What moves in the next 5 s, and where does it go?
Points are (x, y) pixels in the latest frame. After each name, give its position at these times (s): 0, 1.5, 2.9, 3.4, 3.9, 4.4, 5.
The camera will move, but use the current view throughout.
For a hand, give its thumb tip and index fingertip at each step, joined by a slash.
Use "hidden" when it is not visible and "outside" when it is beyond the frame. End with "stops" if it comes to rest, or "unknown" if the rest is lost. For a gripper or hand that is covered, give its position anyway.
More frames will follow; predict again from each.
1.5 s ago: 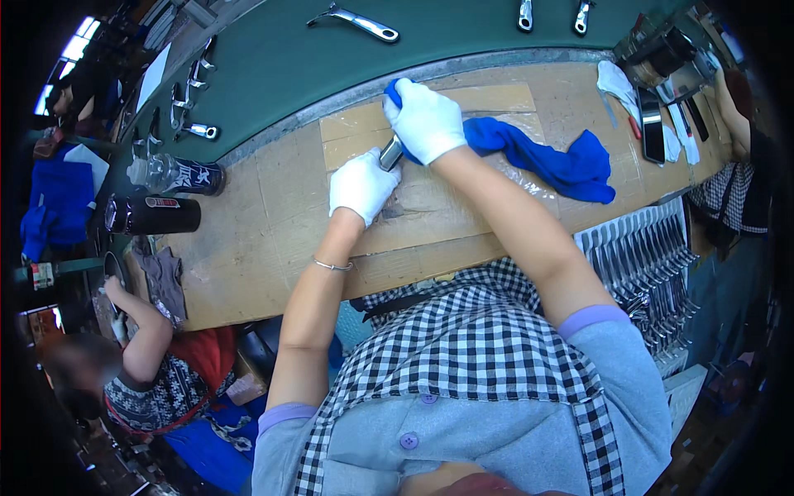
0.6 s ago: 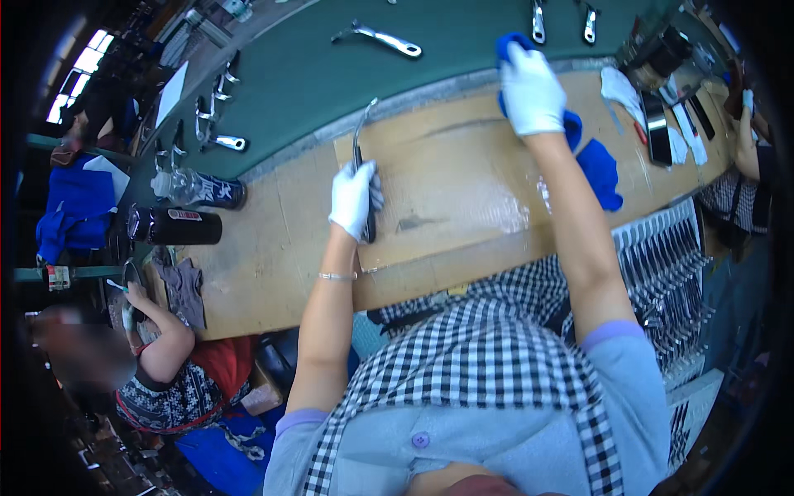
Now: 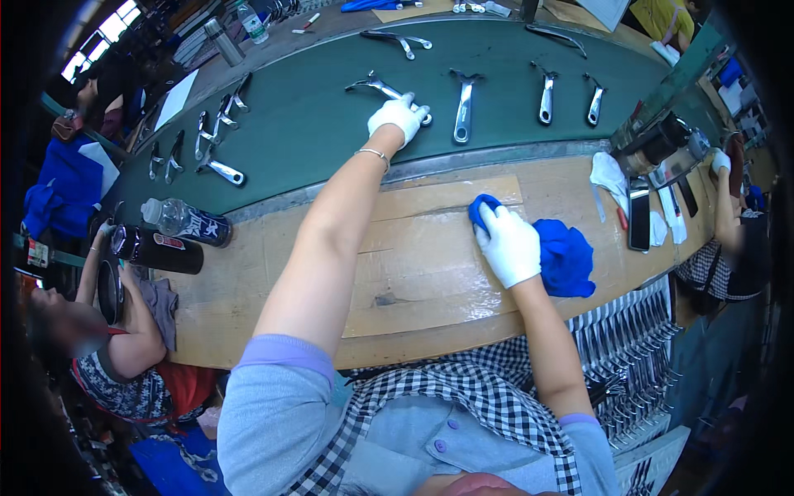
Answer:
blue cloth: (556, 254) (507, 208) (551, 278) (513, 273) (526, 277) (539, 285) (538, 288)
forked steel and black pan handle: (391, 94) (413, 253) (411, 249) (382, 274) (385, 265) (383, 255) (394, 264)
left hand: (430, 108)/(408, 97) (431, 288)/(415, 259) (416, 270)/(402, 238) (398, 268)/(406, 273) (400, 269)/(400, 275) (388, 268)/(372, 270) (392, 275)/(379, 270)
right hand: (480, 226)/(485, 209) (414, 170)/(430, 166) (471, 256)/(469, 235) (404, 230)/(394, 215) (422, 231)/(418, 219) (451, 211)/(464, 190) (428, 246)/(418, 235)

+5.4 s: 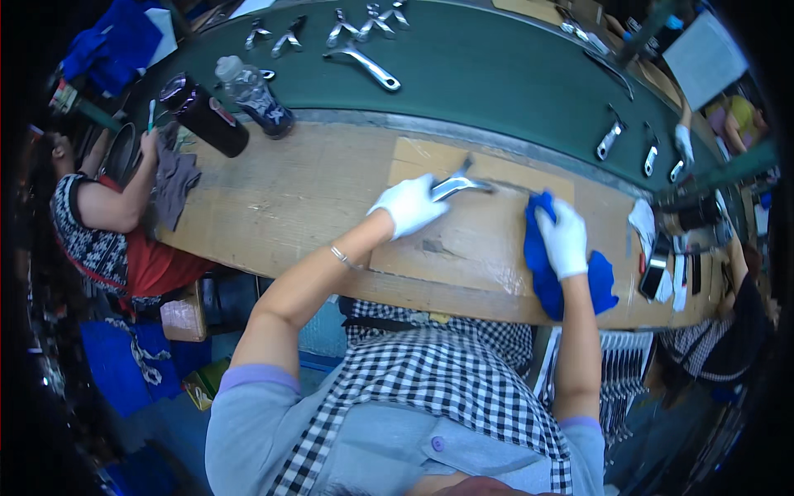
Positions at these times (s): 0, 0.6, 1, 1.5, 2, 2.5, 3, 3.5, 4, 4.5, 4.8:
blue cloth: (552, 283) (568, 283) (552, 291) (554, 277) (542, 283) (546, 288) (542, 287) (517, 306) (548, 281) (532, 273) (538, 274)
forked steel and black pan handle: (444, 188) (513, 100) stops
forked steel and black pan handle: (368, 66) (399, 88) (483, 230) (476, 231) (487, 225) (463, 216) (461, 219) (463, 216) (452, 223) (434, 210) (441, 212)
left hand: (447, 201)/(436, 187) (421, 117)/(408, 113) (458, 274)/(462, 228) (459, 268)/(450, 227) (462, 263)/(449, 215) (443, 224)/(449, 232) (447, 225)/(450, 232) (441, 229)/(427, 219) (441, 230)/(431, 216) (433, 199)/(441, 218) (442, 213)/(439, 228)
right hand: (535, 206)/(542, 195) (528, 216)/(542, 212) (534, 204)/(546, 207) (467, 180)/(471, 184) (522, 181)/(534, 181) (490, 204)/(499, 183) (473, 218)/(471, 205) (471, 222)/(477, 213) (479, 216)/(473, 197) (484, 183)/(488, 173) (457, 184)/(465, 178)

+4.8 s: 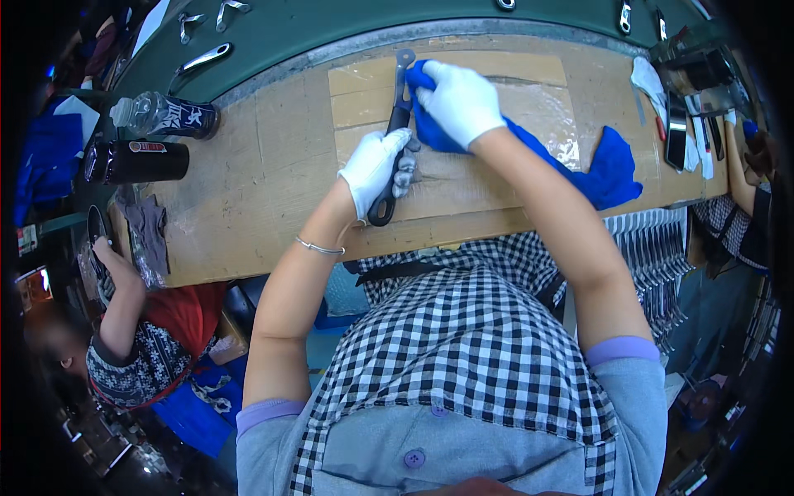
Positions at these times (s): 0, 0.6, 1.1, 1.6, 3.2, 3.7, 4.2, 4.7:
blue cloth: (548, 164) (546, 165) (530, 185) stops
forked steel and black pan handle: (395, 136) (394, 136) (390, 140) (386, 140) (395, 129) (675, 240) hidden hidden
forked steel and black pan handle: (205, 58) (205, 58) (205, 58) (205, 58) (205, 58) (205, 58) (205, 58) (283, 93)
left hand: (411, 131)/(415, 148) (411, 130)/(414, 148) (395, 124)/(410, 145) (390, 131)/(406, 147) (402, 115)/(411, 127) (322, 26)/(311, 10) (228, 34)/(221, 31) (286, 67)/(280, 55)
right hand: (417, 92)/(424, 82) (412, 95)/(417, 83) (485, 105)/(491, 91) (657, 98)/(661, 99) (581, 78)/(578, 73) (655, 236)/(644, 234) (647, 297)/(650, 298) (634, 182)/(646, 162)

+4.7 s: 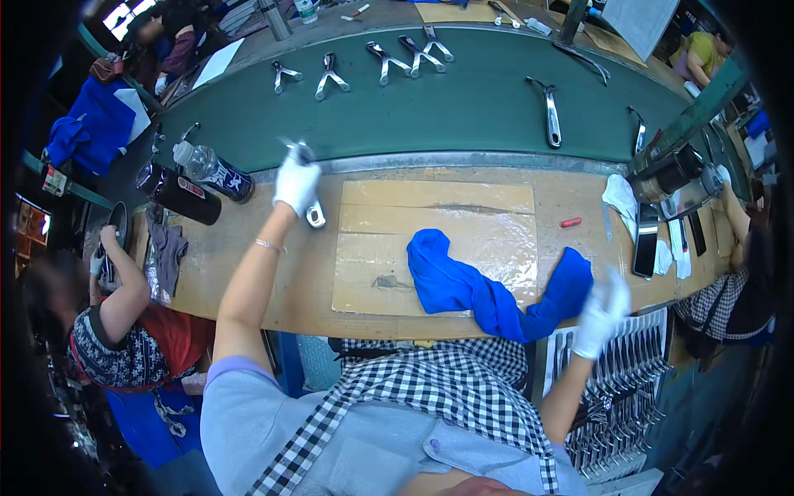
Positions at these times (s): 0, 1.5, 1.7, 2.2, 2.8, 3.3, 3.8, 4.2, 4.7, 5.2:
blue cloth: (496, 300) (527, 258) (519, 263) (523, 273) (520, 285) (505, 270) (534, 270) (534, 269) (535, 268) (545, 280)
forked steel and black pan handle: (306, 192) (387, 241) (384, 246) (389, 251) (382, 240) (371, 255) (376, 242) (383, 253) (382, 254) (416, 203)
left hand: (315, 165)/(312, 152) (401, 282)/(385, 244) (401, 266)/(386, 243) (406, 205)/(397, 218) (390, 268)/(389, 244) (388, 261)/(395, 266) (382, 259)/(371, 258) (384, 268)/(373, 263) (381, 268)/(371, 262) (406, 225)/(393, 217)
right hand: (593, 293)/(606, 274) (398, 174)/(414, 173) (403, 199)/(421, 189) (427, 205)/(434, 204) (439, 261)/(436, 239) (397, 225)/(392, 210) (453, 221)/(461, 208) (436, 241)/(437, 232) (461, 187)/(458, 178) (472, 238)/(482, 236)

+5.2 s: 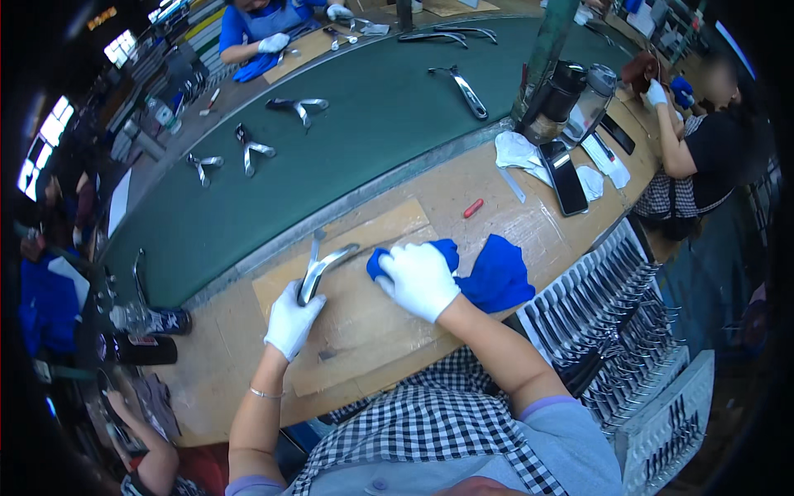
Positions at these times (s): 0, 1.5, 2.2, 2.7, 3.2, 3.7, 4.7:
blue cloth: (478, 275) (485, 270) (476, 276) (460, 287) (451, 283) (448, 275) (453, 271)
forked steel and black pan handle: (311, 278) (441, 59) (466, 50) stops
forked steel and black pan handle: (139, 275) (139, 275) (139, 275) (139, 275) (139, 275) (139, 275) (156, 264)
left hand: (321, 295)/(309, 291) (466, 66)/(454, 48) (452, 99)/(449, 85) (258, 272)/(254, 260) (244, 323)/(244, 316) (241, 307)/(246, 301) (177, 257)/(162, 257)
right hand: (384, 276)/(393, 269) (389, 285)/(393, 281) (380, 278)/(382, 273) (379, 275)/(378, 265) (382, 259)/(383, 247) (399, 237)/(413, 235) (381, 282)/(391, 272)

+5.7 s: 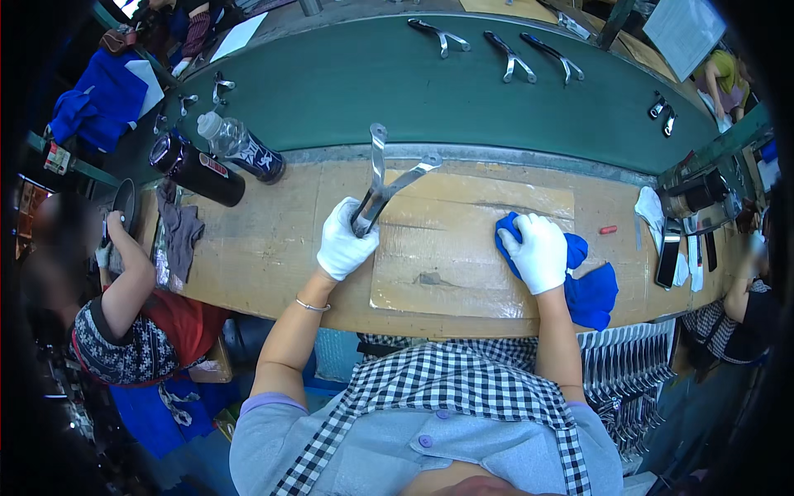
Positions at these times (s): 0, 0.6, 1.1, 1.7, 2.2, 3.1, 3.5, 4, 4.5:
blue cloth: (577, 279) (582, 277) (578, 277) (547, 270) (561, 258) (548, 285) (543, 287) (549, 283) (565, 282)
forked steel and black pan handle: (376, 198) (438, 254) (438, 254) (436, 263) (443, 240) (434, 255) (432, 259) (433, 253) (444, 237)
left hand: (373, 226)/(363, 215) (400, 270)/(408, 257) (401, 271)/(409, 259) (440, 284)/(427, 255) (439, 277)/(423, 247) (456, 197)/(445, 209) (457, 197)/(443, 211) (454, 199)/(441, 214) (445, 252)/(429, 224)
right hand: (503, 231)/(518, 231) (521, 216)/(531, 214) (497, 232)/(515, 226) (433, 208)/(440, 211) (487, 171)/(495, 170) (458, 219)/(468, 213) (459, 217)/(468, 211) (466, 213)/(479, 207) (495, 226)/(506, 215)

